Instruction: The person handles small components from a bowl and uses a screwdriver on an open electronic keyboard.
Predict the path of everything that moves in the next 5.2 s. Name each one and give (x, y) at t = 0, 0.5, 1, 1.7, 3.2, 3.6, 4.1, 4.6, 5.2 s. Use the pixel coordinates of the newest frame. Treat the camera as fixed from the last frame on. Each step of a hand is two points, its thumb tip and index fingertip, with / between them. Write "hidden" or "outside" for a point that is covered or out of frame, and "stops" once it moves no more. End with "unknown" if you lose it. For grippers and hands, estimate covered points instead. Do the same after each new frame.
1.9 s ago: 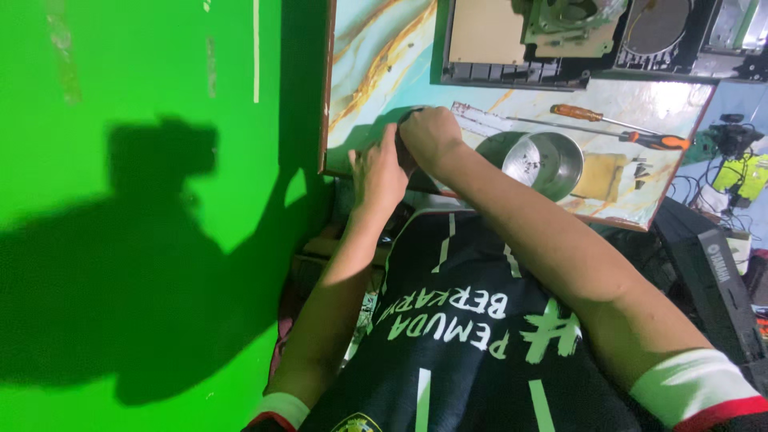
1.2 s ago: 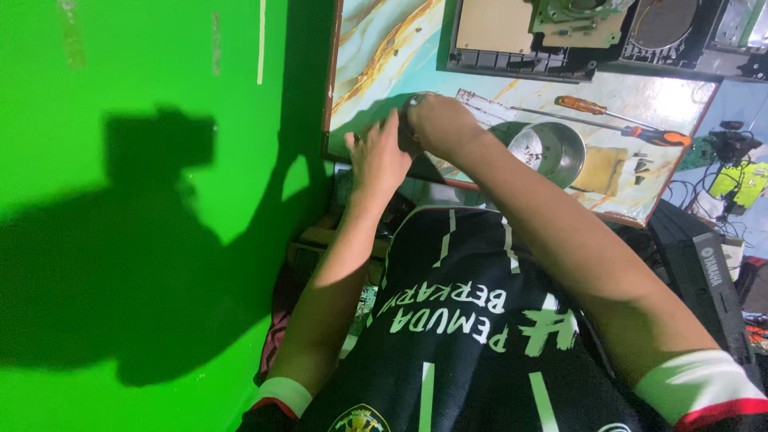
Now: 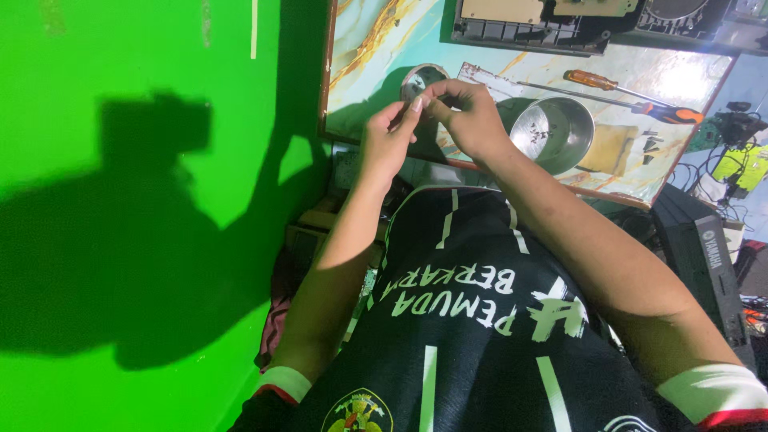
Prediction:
small metal screws: (421, 101) (405, 101) hidden hidden hidden hidden (394, 95) hidden hidden
left hand: (420, 104)/(424, 110) (406, 102)/(410, 105) (397, 99)/(404, 113) (395, 107)/(401, 112) (403, 102)/(400, 101) (400, 102)/(398, 100) (391, 93)/(395, 92) (411, 84)/(424, 89) (446, 89)/(479, 84)
right hand: (426, 103)/(423, 100) (433, 98)/(433, 92) (435, 114)/(435, 110) (418, 106)/(423, 105) (417, 101)/(422, 99) (416, 101)/(422, 101) (411, 102)/(416, 94) (430, 131)/(424, 114) (464, 127)/(465, 92)

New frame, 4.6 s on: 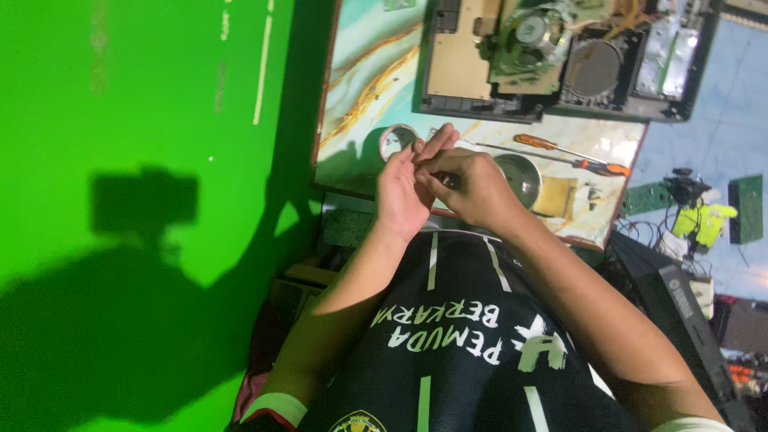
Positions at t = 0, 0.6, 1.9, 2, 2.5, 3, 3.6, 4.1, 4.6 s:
left hand: (410, 147)/(420, 150) (438, 151)/(465, 148) (400, 113)/(501, 109) (404, 115)/(494, 111) (410, 135)/(463, 126) (415, 179)/(453, 173) (391, 194)/(425, 197) (411, 189)/(443, 192) (453, 162)/(489, 156)
right hand: (426, 183)/(421, 170) (454, 177)/(454, 150) (524, 170)/(522, 160) (549, 157)/(548, 151) (524, 163)/(531, 140) (517, 176)/(520, 148) (516, 176)/(520, 152) (511, 160)/(516, 143) (534, 148)/(524, 141)

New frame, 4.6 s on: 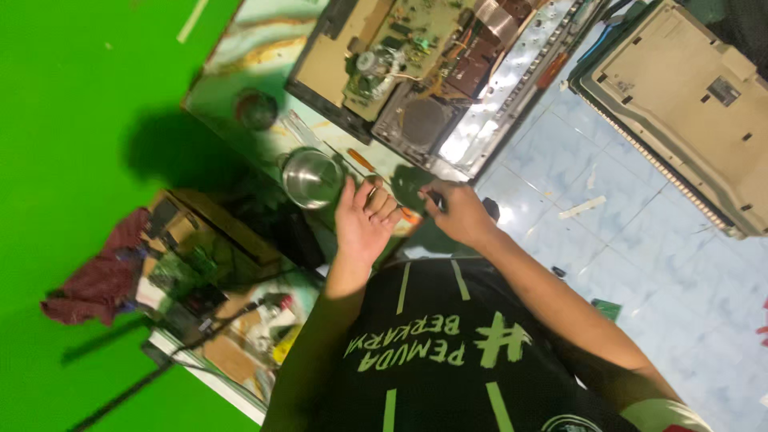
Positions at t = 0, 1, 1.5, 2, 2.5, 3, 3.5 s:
left hand: (348, 179)/(375, 187) (457, 140)/(509, 136) (463, 137)/(498, 118) (474, 150)/(498, 129) (469, 167)/(489, 164) (492, 171)/(494, 178) (481, 183)/(491, 189)
right hand: (428, 202)/(426, 193) (495, 191)/(488, 174) (508, 162)/(494, 149) (519, 155)/(512, 139) (504, 171)/(493, 157) (507, 174)/(502, 161) (502, 183)/(494, 175)

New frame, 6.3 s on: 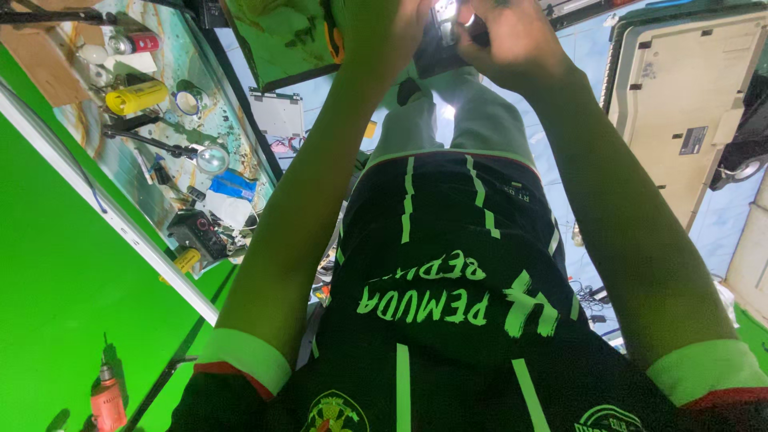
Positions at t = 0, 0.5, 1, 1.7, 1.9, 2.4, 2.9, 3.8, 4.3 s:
right hand: (460, 33)/(470, 23) (467, 48)/(471, 42) (492, 35)/(494, 32) (461, 59)/(467, 49) (449, 80)/(455, 51) (456, 67)/(455, 54) (442, 68)/(442, 49) outside outside

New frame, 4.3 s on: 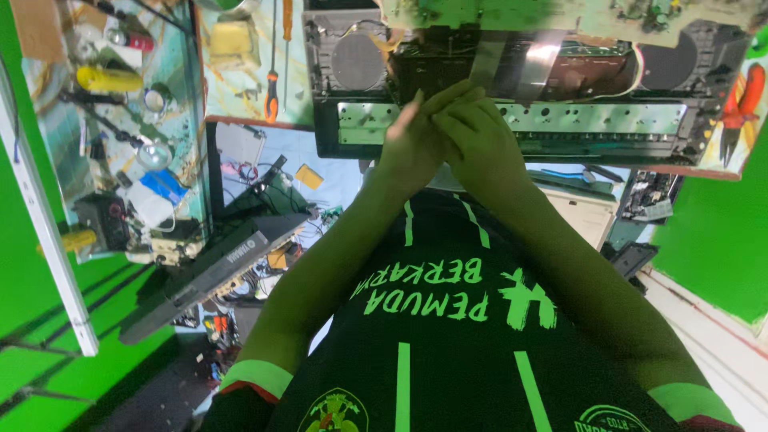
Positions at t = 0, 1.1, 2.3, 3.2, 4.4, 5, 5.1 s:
left hand: (417, 92)/(463, 89) (239, 83)/(246, 72) (311, 132)/(317, 125) (345, 107)/(339, 113) (337, 107)/(334, 111) (333, 120)/(334, 123) (332, 120)/(332, 122)
right hand: (440, 138)/(437, 116) (238, 94)/(235, 72) (363, 114)/(360, 99) (361, 104)/(355, 93) (363, 110)/(348, 100) (372, 128)/(354, 105) (375, 127)/(355, 107)

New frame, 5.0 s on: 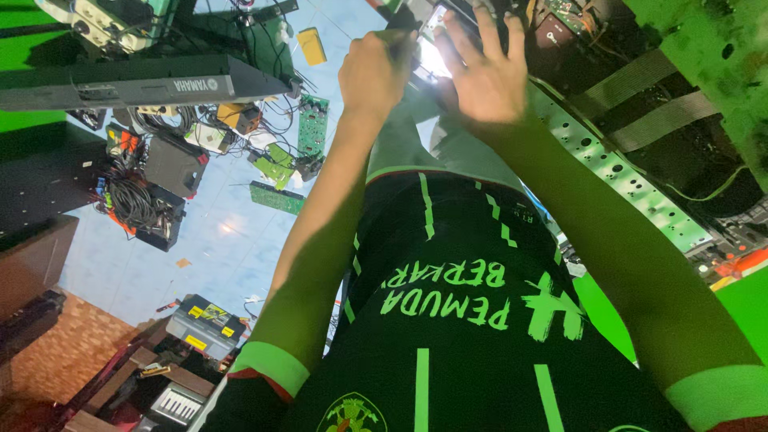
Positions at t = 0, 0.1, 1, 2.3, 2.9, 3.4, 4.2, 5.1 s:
left hand: (413, 37)/(408, 39) (411, 36)/(408, 37) (421, 53)/(403, 32) (502, 116)/(515, 95) (432, 46)/(450, 23) (431, 49)/(449, 20) (416, 35)/(423, 13) (414, 57)/(403, 56)
right hand: (444, 77)/(446, 37) (448, 78)/(445, 41) (443, 73)/(456, 33) (532, 151)/(566, 126) (533, 135)/(554, 125) (472, 76)/(476, 50) (445, 42)/(454, 32) (447, 67)/(448, 44)

